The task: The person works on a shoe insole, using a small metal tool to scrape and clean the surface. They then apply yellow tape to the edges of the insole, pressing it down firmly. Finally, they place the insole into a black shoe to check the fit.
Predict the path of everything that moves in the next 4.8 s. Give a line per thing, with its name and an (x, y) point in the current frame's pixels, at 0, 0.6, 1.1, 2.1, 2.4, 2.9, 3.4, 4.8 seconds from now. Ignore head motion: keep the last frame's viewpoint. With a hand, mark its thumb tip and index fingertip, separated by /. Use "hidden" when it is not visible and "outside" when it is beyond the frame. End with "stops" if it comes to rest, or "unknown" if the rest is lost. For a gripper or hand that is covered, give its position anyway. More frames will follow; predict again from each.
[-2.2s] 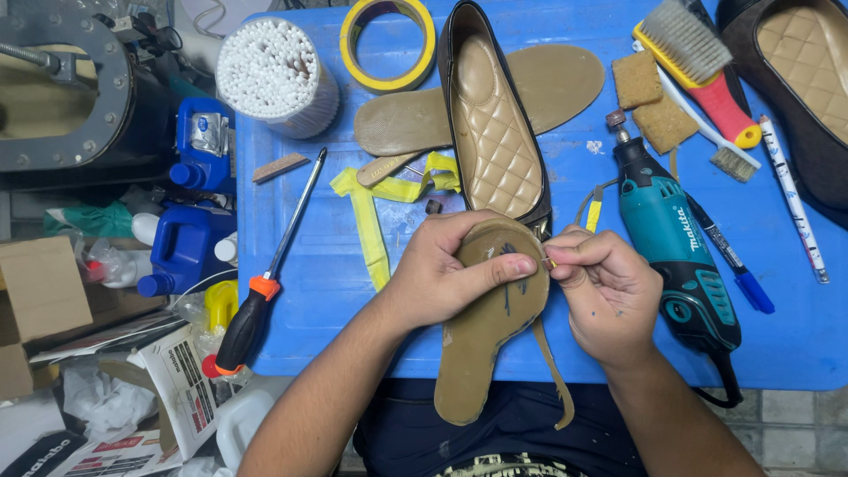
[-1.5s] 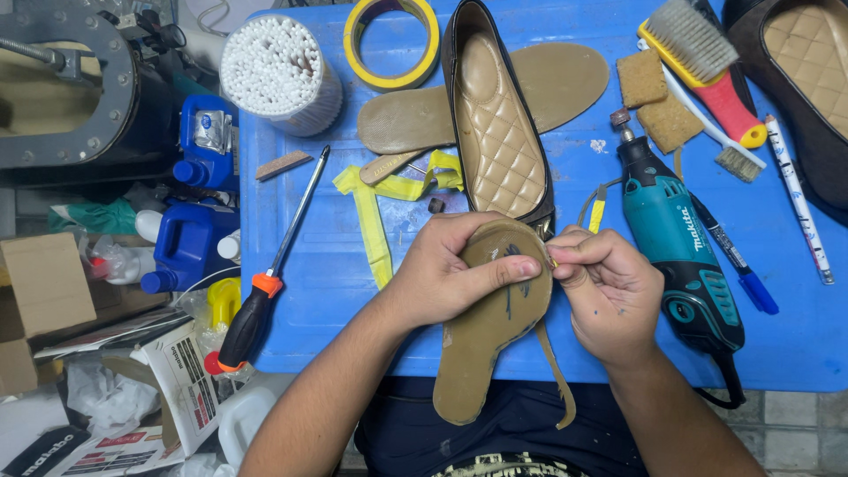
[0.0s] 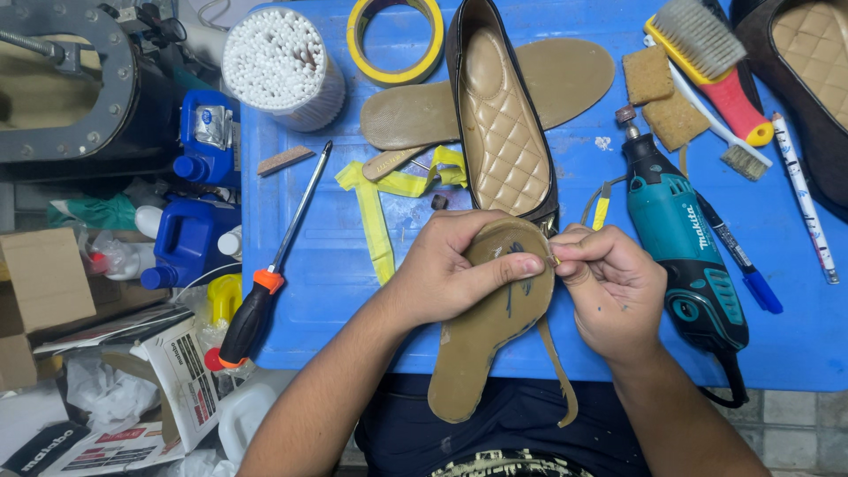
tan insole with blue scribble: (488, 318) (496, 311) (492, 315) (485, 319) (485, 315) (467, 308) (411, 310) (402, 329)
small blade with yellow grip: (556, 261) (560, 252) (557, 254) (554, 251) (551, 244) (553, 243) (562, 261) (502, 297)
left hand: (534, 269)/(536, 247) (531, 252)/(539, 234) (533, 258)/(538, 241) (536, 266)/(537, 243) (532, 260)/(534, 239) (523, 256)/(521, 234) (499, 340)/(494, 270) (465, 387)/(461, 286)
right hand: (557, 260)/(561, 256) (565, 255)/(566, 248) (563, 254)/(565, 250) (561, 255)/(563, 249) (564, 252)/(561, 245) (567, 244)/(567, 237) (569, 270)/(567, 257) (509, 310)/(509, 298)

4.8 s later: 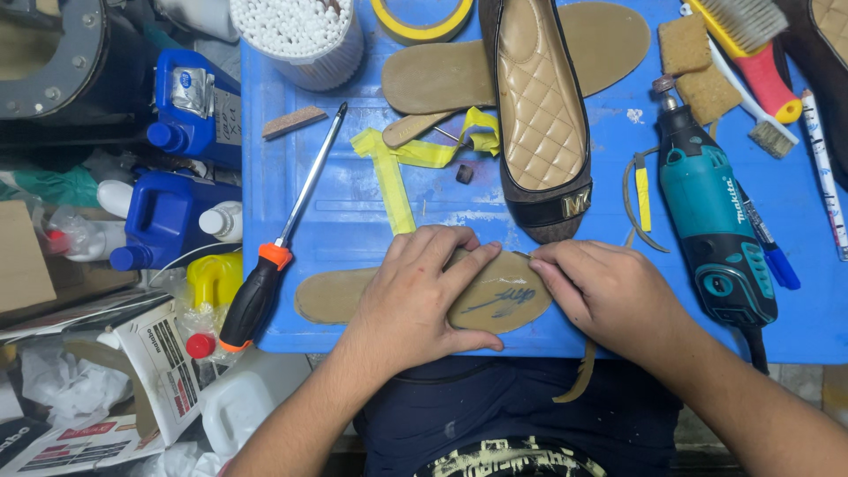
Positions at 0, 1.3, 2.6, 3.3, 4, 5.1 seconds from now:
small blade with yellow grip: (533, 258) (538, 261) (544, 264) (548, 269) (549, 253) (560, 262)
left hand: (497, 350)/(494, 246) (500, 342)/(491, 243) (501, 337)/(492, 241) (500, 338)/(492, 239) (516, 326)/(505, 237) (518, 327)/(507, 239)
right hand: (540, 271)/(540, 259) (548, 277)/(546, 265) (557, 282)/(553, 270) (560, 283)/(557, 275) (554, 272)/(557, 262) (568, 282)/(567, 273)

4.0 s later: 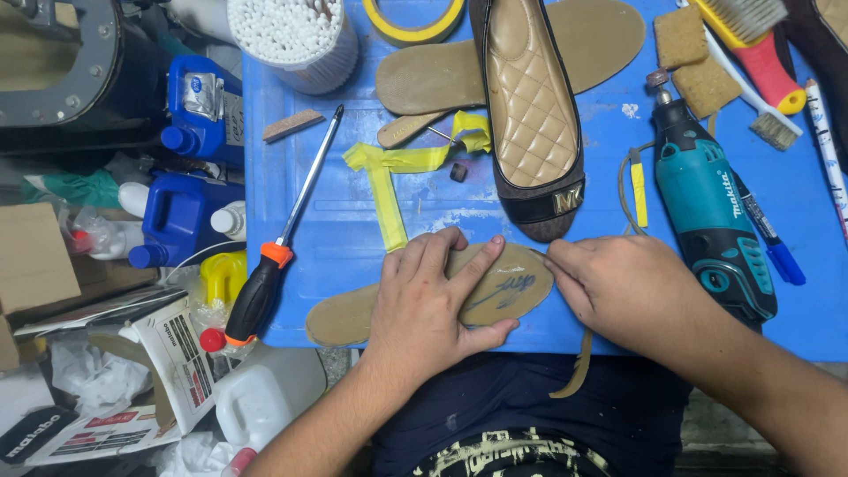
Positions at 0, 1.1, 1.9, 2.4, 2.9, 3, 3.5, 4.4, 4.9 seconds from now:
tan insole with blue scribble: (435, 297) (436, 299) (438, 301) (445, 306) (441, 322) (432, 326) (422, 321) (432, 312) (433, 310)
small blade with yellow grip: (545, 256) (555, 265) (557, 268) (558, 261) (526, 254) (523, 254) (509, 250) (499, 237) (502, 250)
crumpled yellow tape strip: (387, 164) (388, 167) (387, 170) (380, 184) (362, 217) (357, 222) (352, 223) (356, 230) (356, 230)
left hand: (510, 328)/(498, 240) (512, 330)/(500, 242) (515, 329)/(497, 241) (525, 324)/(496, 239) (509, 326)/(456, 248) (501, 324)/(464, 249) (497, 316)/(467, 255) (493, 302)/(452, 240) (494, 297)/(453, 236)
right hand: (549, 275)/(552, 264) (563, 285)/(562, 276) (557, 284)/(568, 283) (560, 275)/(569, 277) (534, 271)/(540, 265) (519, 267)/(526, 258) (516, 267)/(526, 265) (499, 249)/(517, 254) (500, 263)/(513, 266)

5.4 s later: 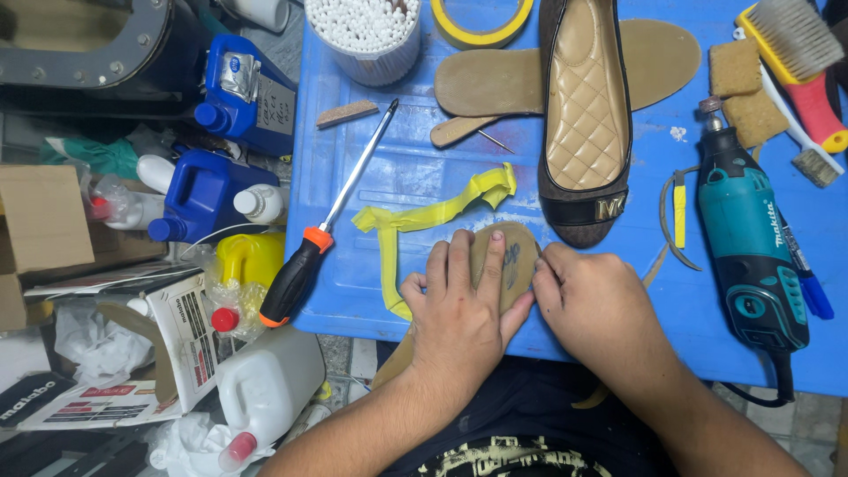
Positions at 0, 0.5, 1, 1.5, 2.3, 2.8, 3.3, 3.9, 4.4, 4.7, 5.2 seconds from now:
tan insole with blue scribble: (468, 305) (468, 304) (490, 281) (569, 327) (546, 293) (616, 326) (574, 283) (659, 314) (602, 279) (567, 256) (637, 298)
small blade with yellow grip: (539, 254) (545, 273) (592, 278) hidden hidden (576, 277) hidden hidden hidden hidden hidden
left hand: (528, 299)/(494, 234) (530, 300)/(494, 230) (525, 297)/(480, 205) (555, 272)/(552, 249) (537, 265)/(532, 269) (512, 236)/(524, 245) (550, 288)/(551, 270) (533, 229)/(543, 238) (564, 271)/(562, 255) (544, 237)/(537, 231) (520, 206)/(537, 214)
right hand: (536, 269)/(545, 271) (540, 281)/(553, 291) (585, 287)/(588, 279) (582, 316)/(584, 262) (563, 309)/(572, 286) (563, 311)/(558, 286) (563, 297)/(573, 277) (583, 285)/(573, 250) (578, 291)/(591, 267) (556, 265)/(570, 253) (585, 256)/(579, 231)

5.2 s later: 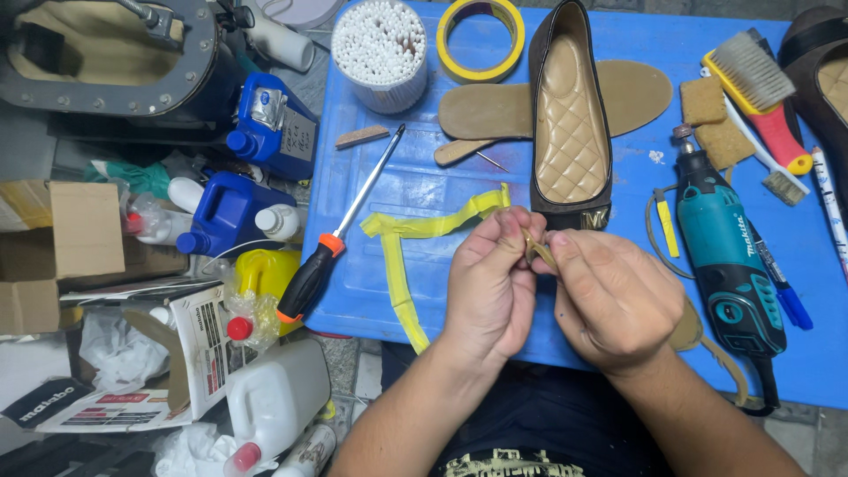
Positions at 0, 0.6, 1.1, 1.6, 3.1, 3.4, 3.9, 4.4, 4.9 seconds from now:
tan insole with blue scribble: (610, 291) (563, 224) (554, 226) (530, 307) (503, 323) (507, 321) stops
small blade with yellow grip: hidden (576, 291) hidden hidden (576, 281) (581, 281) (606, 274) (580, 263) (576, 268)
left hand: (507, 214)/(522, 221) (536, 206)/(540, 213) (508, 174)/(531, 185) (589, 155)/(603, 164) (557, 237)/(555, 244) (562, 240)/(561, 245) (568, 250)/(571, 228) (559, 245)/(563, 229) (560, 244)/(563, 231)
right hand: (564, 254)/(555, 229) (539, 243)/(572, 228) (554, 222)/(568, 206) (590, 236)/(559, 218) (590, 305)/(593, 281) (595, 305)/(593, 275) (613, 278)/(617, 264) (592, 264)/(595, 250) (586, 274)/(589, 257)

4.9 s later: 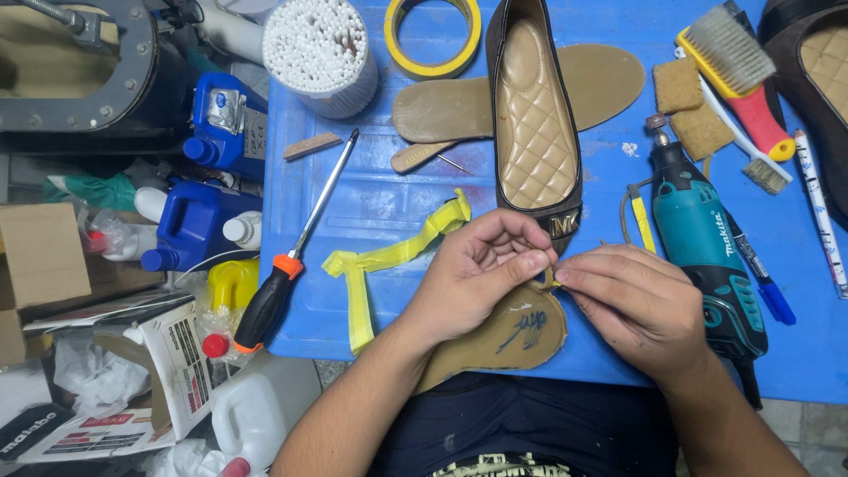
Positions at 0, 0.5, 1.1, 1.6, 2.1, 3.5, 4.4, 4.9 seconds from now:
tan insole with blue scribble: (488, 341) (488, 339) (489, 339) (482, 328) (479, 326) (483, 336) (488, 340) (488, 346)
small blade with yellow grip: (555, 284) (559, 278) (555, 280) (591, 290) (546, 309) (530, 313) (543, 282) (529, 291)
left hand: (537, 260)/(540, 243) (527, 247)/(531, 233) (528, 247)/(531, 234) (514, 234)/(518, 223) (508, 230)/(504, 224) (547, 270)/(541, 264) (531, 252)/(536, 247) (532, 255)/(540, 251)
right hand: (566, 290)/(567, 273) (575, 278)/(576, 264) (563, 282)/(567, 267) (587, 291)/(590, 278) (546, 317)/(546, 303) (545, 316)/(549, 305) (550, 284)/(550, 272) (540, 289)/(537, 277)

